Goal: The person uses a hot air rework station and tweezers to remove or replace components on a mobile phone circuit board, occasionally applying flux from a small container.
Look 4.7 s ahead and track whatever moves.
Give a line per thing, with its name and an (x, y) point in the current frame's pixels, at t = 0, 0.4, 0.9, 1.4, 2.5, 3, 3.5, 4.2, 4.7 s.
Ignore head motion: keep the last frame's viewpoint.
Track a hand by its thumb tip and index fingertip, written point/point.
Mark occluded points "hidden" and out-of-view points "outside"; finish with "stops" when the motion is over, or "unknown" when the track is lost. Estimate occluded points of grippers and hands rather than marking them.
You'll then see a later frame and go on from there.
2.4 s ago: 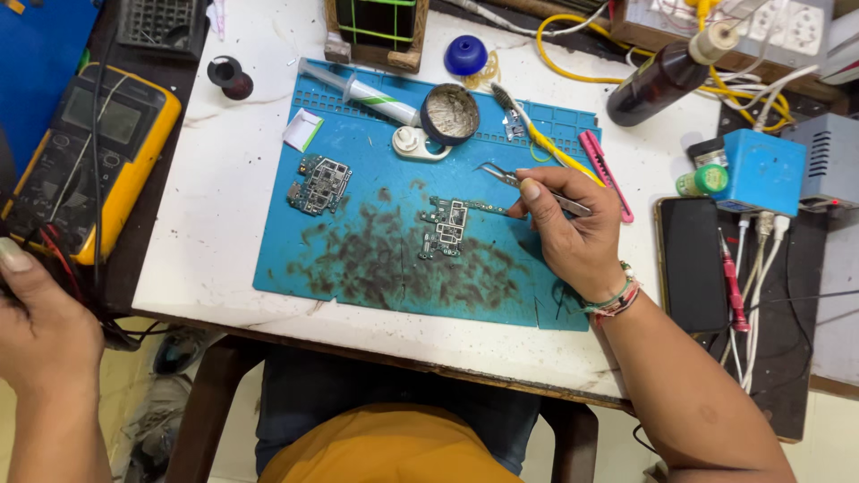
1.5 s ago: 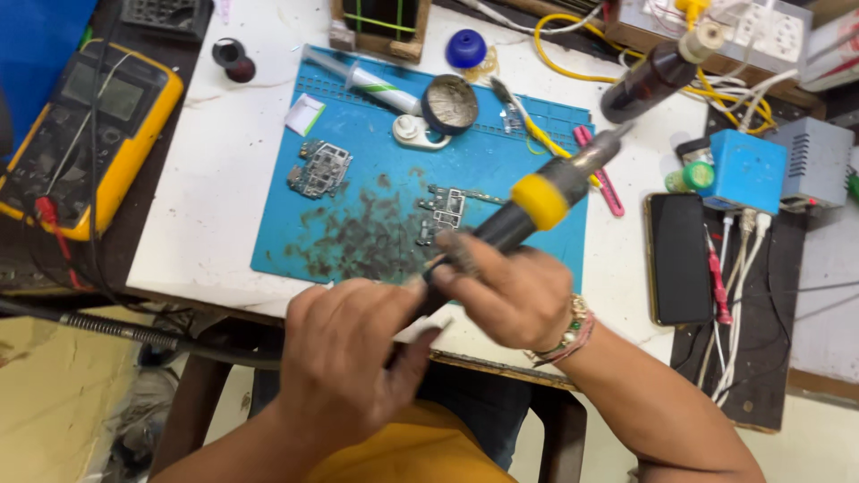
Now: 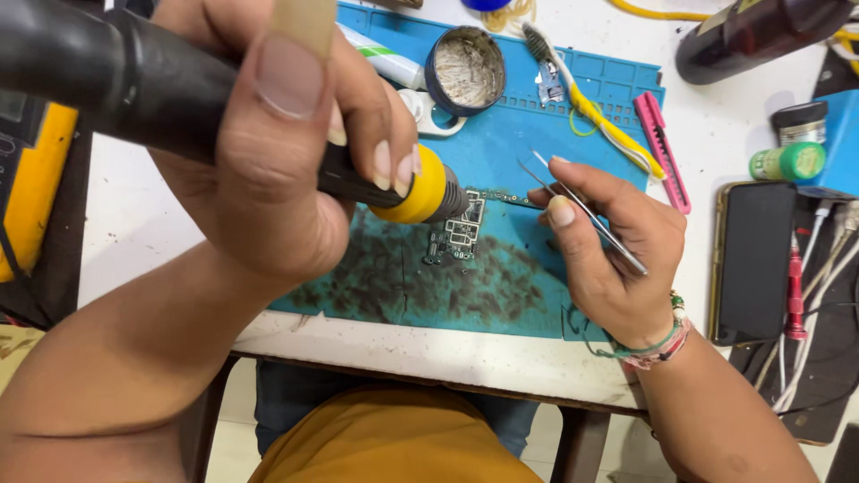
black and yellow hot air gun: (221, 118) (231, 116) (243, 121) (241, 130) (239, 137) stops
curved metal tweezers: (588, 217) (570, 216) (557, 229) stops
left hand: (282, 67)/(311, 107) (283, 78)/(321, 110) (277, 98)/(346, 123) (260, 128)/(365, 148) (239, 139)/(367, 143) (283, 113)/(361, 140) (311, 114)/(367, 134) (245, 116)/(374, 152) (228, 110)/(375, 150)
right hand: (557, 197)/(555, 163) (533, 215)/(533, 188) (519, 226)/(519, 211) (514, 229)/(516, 214) (512, 231)/(514, 214) (517, 229)/(519, 215) stops

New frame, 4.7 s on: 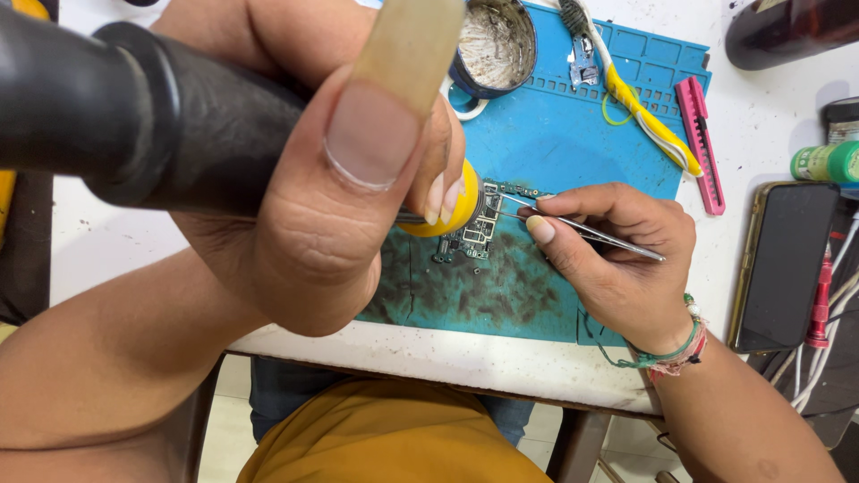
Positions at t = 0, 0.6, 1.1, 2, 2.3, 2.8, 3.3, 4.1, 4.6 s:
black and yellow hot air gun: (239, 144) (241, 145) (242, 141) (237, 143) (233, 146) (238, 150) (242, 151) (229, 148) (207, 144)
left hand: (220, 110)/(407, 150) (331, 118)/(400, 127) (290, 107)/(401, 130) (328, 137)/(401, 134) (231, 140)/(404, 130) (207, 144)/(409, 115) (232, 152)/(414, 129) (159, 174)/(408, 139) (214, 124)/(369, 151)
right hand: (544, 223)/(545, 207) (543, 223)/(544, 207) (543, 223)/(545, 207) (541, 226)/(543, 210) (545, 226)/(546, 210) (544, 225)/(546, 209) (546, 225)/(547, 209) (543, 224)/(544, 208) (561, 214)/(568, 199)

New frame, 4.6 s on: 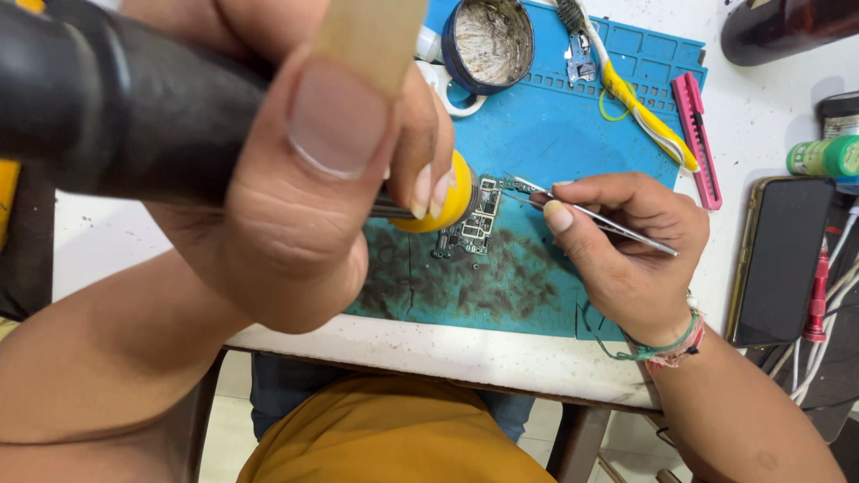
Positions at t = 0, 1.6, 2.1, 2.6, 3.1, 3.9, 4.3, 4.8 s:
curved metal tweezers: (595, 219) (604, 210) (609, 208) (601, 209) (608, 210) (611, 217) (582, 202) (690, 152)
L-shaped phone circuit board: (476, 216) (476, 216) (476, 216) (476, 216) (476, 216) (476, 216) (476, 220) (547, 135)
compact rounded phone circuit board: hidden (289, 155) (289, 155) (289, 155) (304, 158) (384, 168) (387, 185) (479, 234)
left hand: (215, 107)/(367, 142) outside unknown
right hand: (558, 210)/(564, 195) (566, 200)/(571, 179) (573, 202)/(576, 184) (564, 201)/(569, 183) (573, 201)/(575, 184) (574, 212)/(574, 185) (550, 212)/(546, 201) (653, 144)/(660, 126)

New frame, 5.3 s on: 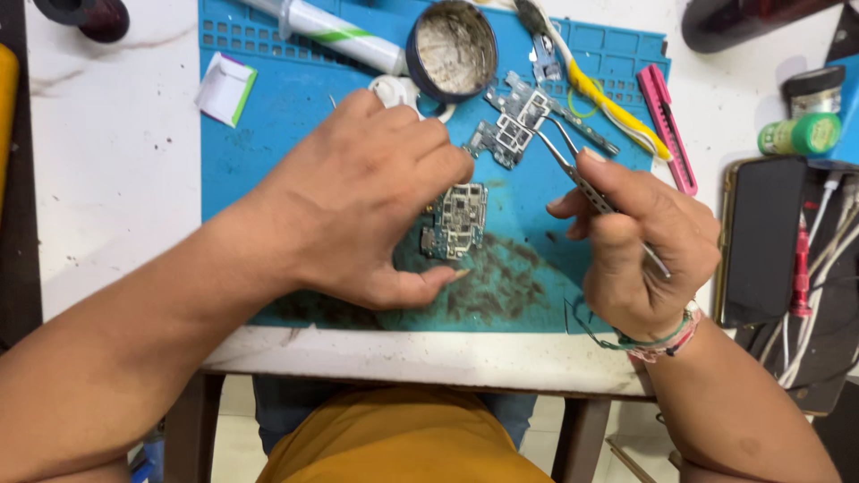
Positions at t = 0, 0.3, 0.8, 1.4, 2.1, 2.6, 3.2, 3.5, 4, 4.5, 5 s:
curved metal tweezers: (600, 199) (615, 193) (595, 201) (573, 227) (568, 230) (562, 237) (562, 234) (555, 244) stops
left hand: (439, 276)/(447, 182) (433, 279)/(434, 185) (429, 272)/(431, 192) (433, 282)/(437, 172) (423, 273)/(429, 187) (422, 274)/(427, 196) stops
right hand: (613, 218)/(593, 154) (585, 190)/(592, 145) (544, 198)/(558, 194) (540, 216)/(549, 182) (524, 234)/(527, 219) (518, 240)/(520, 221) (516, 238)/(517, 220) (514, 249)/(509, 233) stops

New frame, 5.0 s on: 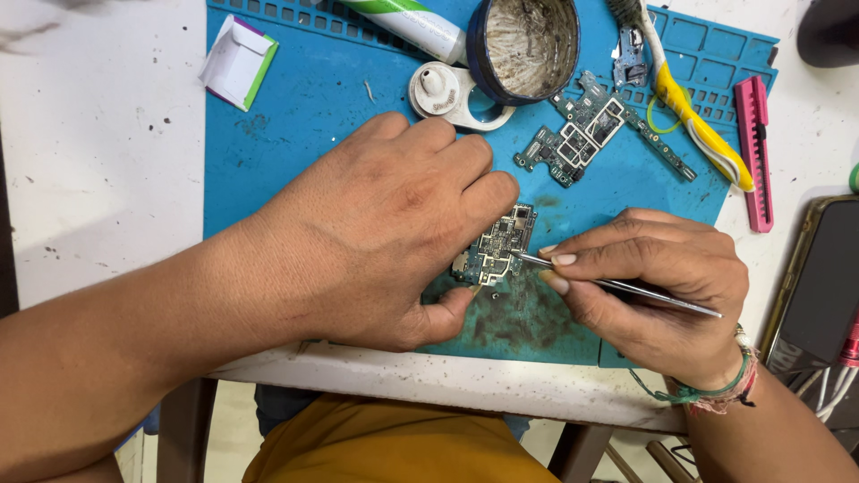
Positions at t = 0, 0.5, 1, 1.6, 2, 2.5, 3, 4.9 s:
curved metal tweezers: (617, 284) (616, 283) (636, 279) (689, 256) (761, 192) (747, 79) (705, 74) (820, 334)
left hand: (462, 292)/(480, 205) (462, 289)/(481, 204) (456, 293)/(481, 202) (264, 428)/(197, 399) (251, 376)/(177, 351) (291, 378)/(243, 323) (269, 361)/(227, 306) outside
right hand: (567, 281)/(567, 264) (567, 281)/(567, 263) (571, 268)/(582, 251) (629, 232)/(641, 218) (714, 179)/(715, 142) (659, 77)/(680, 42) (624, 75)/(636, 63) (699, 304)/(758, 271)

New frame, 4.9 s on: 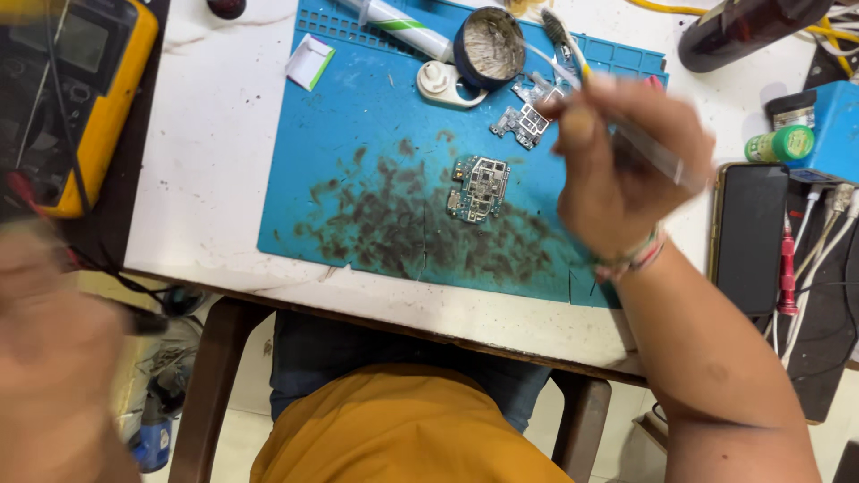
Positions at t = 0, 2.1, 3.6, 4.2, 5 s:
black and yellow hot air gun: (11, 134) (383, 93) (400, 121) (400, 119) (399, 128)
curved metal tweezers: (611, 118) (555, 209) (533, 219) (532, 220) (530, 225)
left hand: (135, 199)/(74, 175) (360, 39)/outside (404, 73)/(441, 23) (410, 82)/(452, 35) (412, 78)/(456, 32)
right hand: (559, 121)/(574, 91) (525, 211)/(532, 198) (508, 227)/(512, 216) (511, 232)/(514, 220) (510, 236)/(511, 222)

